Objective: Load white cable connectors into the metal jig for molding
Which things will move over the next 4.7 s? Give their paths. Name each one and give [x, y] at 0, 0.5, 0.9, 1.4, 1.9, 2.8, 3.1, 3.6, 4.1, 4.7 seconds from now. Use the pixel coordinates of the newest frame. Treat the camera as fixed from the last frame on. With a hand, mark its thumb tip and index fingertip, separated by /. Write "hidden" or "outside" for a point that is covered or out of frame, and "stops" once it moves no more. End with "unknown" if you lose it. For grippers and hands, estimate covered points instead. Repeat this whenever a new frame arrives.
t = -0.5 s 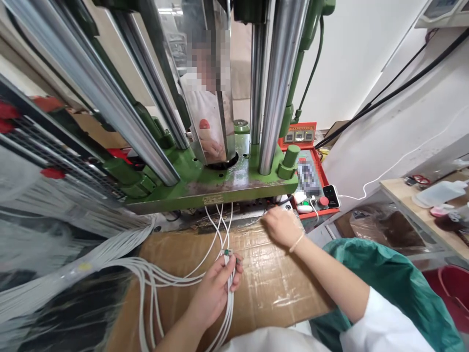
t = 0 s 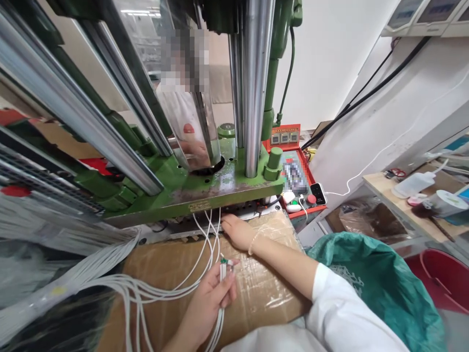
metal jig bar: [213, 228] [259, 238] [257, 233] [255, 234] [255, 234] [255, 235] [255, 236] [254, 238] stops
bunch of white cables with green connectors: [222, 286] [238, 274] [244, 271] [244, 270] [228, 266] [236, 272] [240, 268] [232, 268] [232, 268] [234, 279]
left hand: [232, 272]/[235, 272] [256, 257]/[252, 268] [266, 263]/[259, 278] [266, 263]/[262, 275] [234, 251]/[237, 247] [258, 256]/[254, 267] [259, 253]/[257, 266] [222, 240]/[230, 249] [238, 243]/[238, 244] [250, 252]/[247, 263]
right hand: [226, 233]/[223, 231] [269, 266]/[255, 250] [261, 247]/[252, 242] [260, 249]/[251, 241] [262, 248]/[253, 241] [260, 251]/[251, 242] [259, 250]/[250, 242] [262, 250]/[250, 243] [261, 251]/[250, 243] [262, 252]/[253, 245]

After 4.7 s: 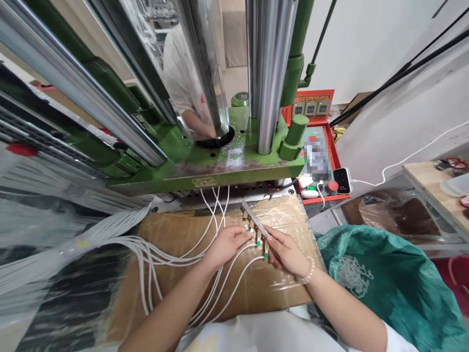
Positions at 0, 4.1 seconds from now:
metal jig bar: [258, 225] [254, 250]
bunch of white cables with green connectors: [234, 257] [224, 252]
right hand: [266, 236]/[258, 226] [242, 196]/[239, 193]

